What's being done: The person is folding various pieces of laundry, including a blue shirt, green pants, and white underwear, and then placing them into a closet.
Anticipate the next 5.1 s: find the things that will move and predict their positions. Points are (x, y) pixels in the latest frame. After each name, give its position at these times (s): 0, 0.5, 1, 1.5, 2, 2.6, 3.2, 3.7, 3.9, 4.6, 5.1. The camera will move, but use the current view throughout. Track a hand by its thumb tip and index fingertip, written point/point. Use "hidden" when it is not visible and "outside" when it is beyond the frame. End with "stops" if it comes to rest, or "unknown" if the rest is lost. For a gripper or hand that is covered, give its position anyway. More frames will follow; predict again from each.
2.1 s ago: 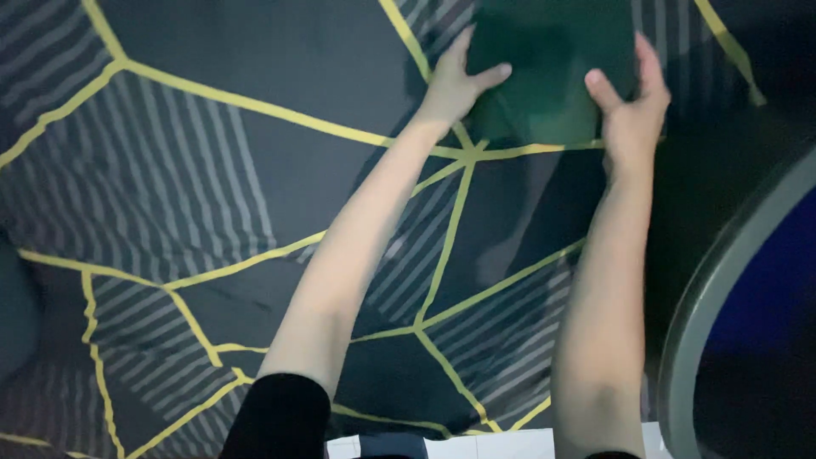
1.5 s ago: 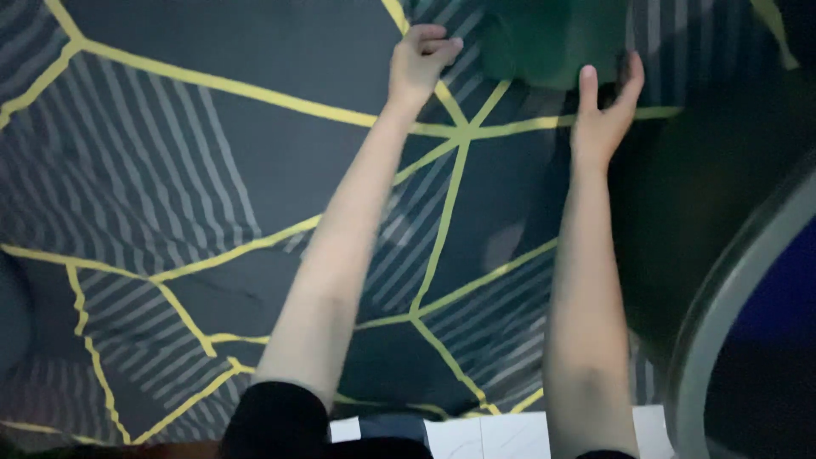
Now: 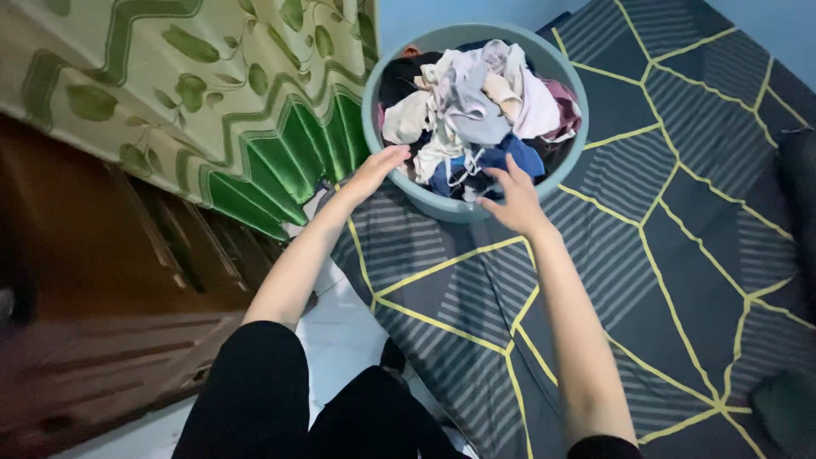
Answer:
navy briefs with bright blue waistband: (513, 158) (485, 141) (502, 128) (648, 227) (742, 377) (743, 387) (743, 390) (737, 395) (759, 439) outside (758, 416)
left hand: (402, 153)/(409, 148) (418, 155)/(425, 151) (443, 179)/(454, 153) (610, 218)/(619, 183) (708, 331)/(730, 291) (679, 292)/(692, 288) (762, 357)/(766, 386) (669, 255)/(666, 258) (664, 311)/(711, 298) (751, 379)/(757, 366) (772, 327)/(773, 322)
right hand: (477, 204)/(486, 169) (494, 161)/(515, 140) (583, 78)/(588, 111) (768, 168)/(746, 186) outside outside (612, 330)/(624, 312) (794, 410)/(802, 429) outside outside (692, 379)/(723, 377)

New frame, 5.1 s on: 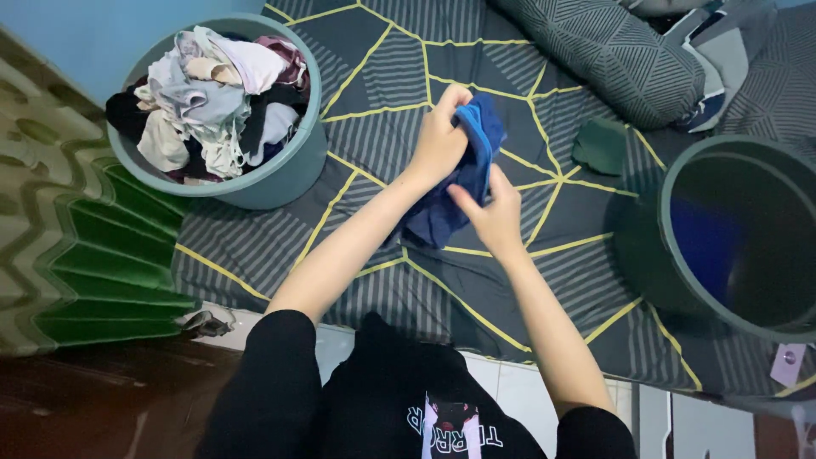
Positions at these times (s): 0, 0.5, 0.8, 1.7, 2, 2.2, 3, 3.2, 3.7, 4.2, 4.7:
navy briefs with bright blue waistband: (462, 172) (514, 161) (470, 139) (456, 159) (471, 159) (469, 157) (474, 155) (469, 162) (472, 168) (470, 206) (474, 174)
left hand: (470, 112)/(469, 109) (426, 195)/(426, 182) (415, 140)/(428, 97) (327, 130)/(323, 124) (348, 122)/(345, 119) (335, 114)/(333, 108) (336, 113)/(333, 98) (330, 117)/(329, 107) (327, 132)/(342, 131) (344, 164)/(341, 159) (371, 162)/(371, 157)
right hand: (460, 185)/(477, 168) (633, 117)/(633, 106) (568, 138)/(556, 127) (590, 143)/(588, 132) (612, 126)/(616, 118) (624, 141)/(622, 134) (614, 151)/(615, 141) (605, 153)/(603, 151) (616, 160)/(604, 163) (606, 204)/(626, 199) (574, 199)/(573, 191)

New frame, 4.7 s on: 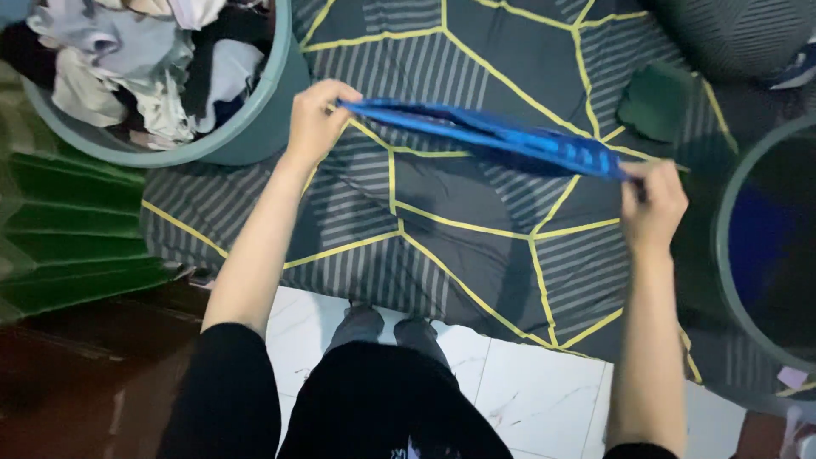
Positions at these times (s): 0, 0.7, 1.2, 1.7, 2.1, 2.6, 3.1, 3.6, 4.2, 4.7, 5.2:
navy briefs with bright blue waistband: (491, 138) (464, 180) (465, 199) (468, 199) (472, 200) (476, 190) (459, 199) (455, 200) (481, 175) stops
left hand: (354, 107)/(354, 101) (385, 207)/(395, 202) (462, 160)/(458, 169) (474, 150)/(473, 146) (474, 149)/(469, 142) (457, 156)/(453, 150) (391, 228)/(407, 212) (380, 228)/(400, 218) (409, 147)/(404, 148) (437, 163)/(429, 141) (433, 200)/(452, 184)
right hand: (620, 181)/(621, 172) (524, 246)/(520, 237) (500, 169)/(498, 173) (505, 156)/(502, 160) (510, 160)/(518, 154) (512, 177)/(518, 168) (496, 259)/(495, 240) (509, 262)/(502, 251) (559, 184)/(561, 185) (523, 185)/(549, 173) (489, 225)/(496, 193)

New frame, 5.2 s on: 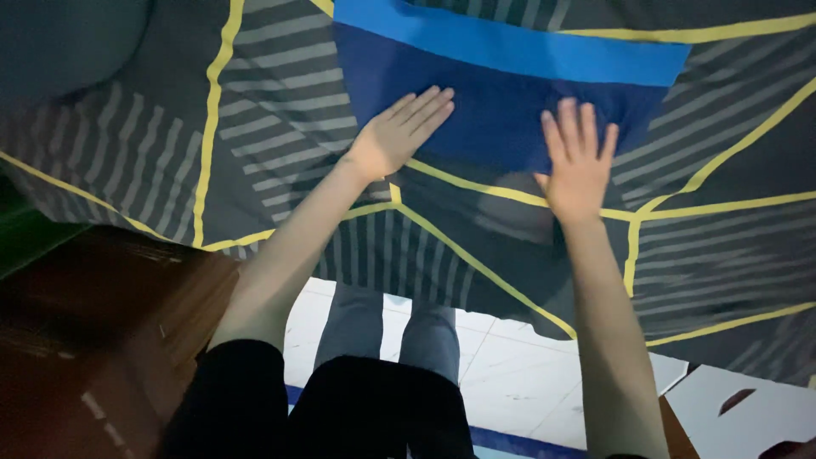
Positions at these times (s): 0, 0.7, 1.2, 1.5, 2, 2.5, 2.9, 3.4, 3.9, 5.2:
navy briefs with bright blue waistband: (504, 92) (504, 80) (481, 189) (469, 147) (464, 144) (432, 130) (432, 129) (457, 137) (458, 137) (465, 138)
left hand: (421, 132)/(451, 102) (390, 111)/(420, 87) (392, 134)/(384, 127) (364, 115)/(344, 96) (357, 171)/(338, 166) (366, 169)/(361, 166) (387, 178)/(373, 172) (457, 199)/(450, 192) (466, 194)/(468, 182) (446, 184)/(472, 168)
right hand: (524, 172)/(543, 111) (573, 153)/(555, 117) (598, 168)/(614, 139) (601, 161)/(615, 164) (545, 200)/(555, 194) (449, 181)/(451, 177) (446, 182)/(443, 175) (445, 207)/(455, 181) (473, 209)/(488, 181) (533, 112)/(538, 110)

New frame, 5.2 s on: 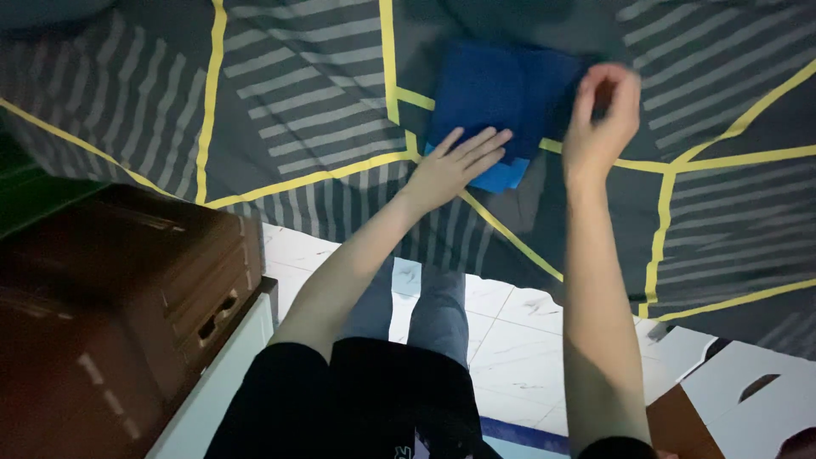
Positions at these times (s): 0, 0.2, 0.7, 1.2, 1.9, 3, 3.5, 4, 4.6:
navy briefs with bright blue waistband: (500, 112) (502, 111) (500, 119) (490, 125) (488, 133) outside outside outside outside
left hand: (472, 165)/(502, 148) (451, 160)/(476, 130) (446, 126)/(450, 76) (456, 96)/(446, 54) (456, 133)/(458, 114) outside outside outside outside
right hand: (581, 82)/(588, 78) (548, 155)/(543, 129) (525, 155)/(528, 150) (543, 110)/(548, 105) (491, 154)/(494, 139) outside outside outside outside

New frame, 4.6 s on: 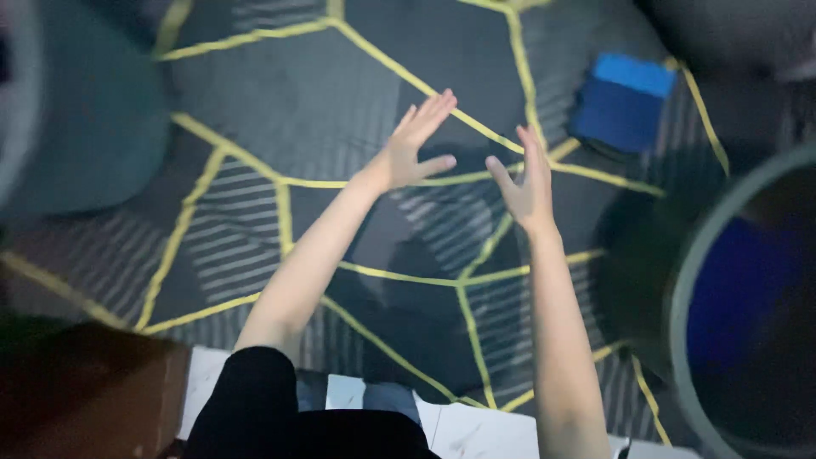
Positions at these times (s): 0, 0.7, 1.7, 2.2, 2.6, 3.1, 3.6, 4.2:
pale pink underwear: hidden outside hidden hidden outside outside (262, 401) outside
left hand: (451, 161)/(449, 96) outside outside outside (166, 338)/(218, 321) (192, 272)/(235, 282) (385, 437)/(429, 409) (145, 377)/(225, 278)
right hand: (489, 162)/(522, 126) (22, 163)/(5, 82) unknown

